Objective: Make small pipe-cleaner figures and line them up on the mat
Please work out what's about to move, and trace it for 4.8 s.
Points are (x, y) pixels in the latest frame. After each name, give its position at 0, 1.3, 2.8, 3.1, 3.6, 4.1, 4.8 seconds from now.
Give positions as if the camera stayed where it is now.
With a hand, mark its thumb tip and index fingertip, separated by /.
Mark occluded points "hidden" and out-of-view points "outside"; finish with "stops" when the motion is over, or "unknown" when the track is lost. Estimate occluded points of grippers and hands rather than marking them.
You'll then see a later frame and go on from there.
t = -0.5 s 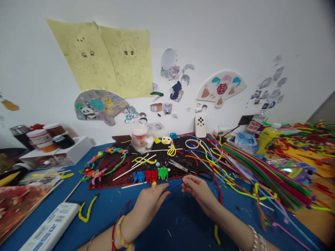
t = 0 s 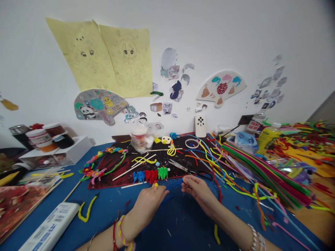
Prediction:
blue pipe cleaner: (175, 187) (175, 186) (176, 195) (174, 194) (175, 194) (175, 197) (176, 197)
left hand: (167, 193)/(164, 193) (171, 194)/(171, 199) (177, 201)/(179, 212) (175, 195)/(177, 206) (175, 196)/(177, 208) (175, 198)/(176, 212) (175, 197)/(175, 210)
right hand: (184, 179)/(183, 180) (183, 180)/(179, 178) (179, 193)/(175, 192) (176, 192)/(174, 199) (177, 191)/(174, 192) (177, 190)/(175, 192) (179, 185)/(179, 190)

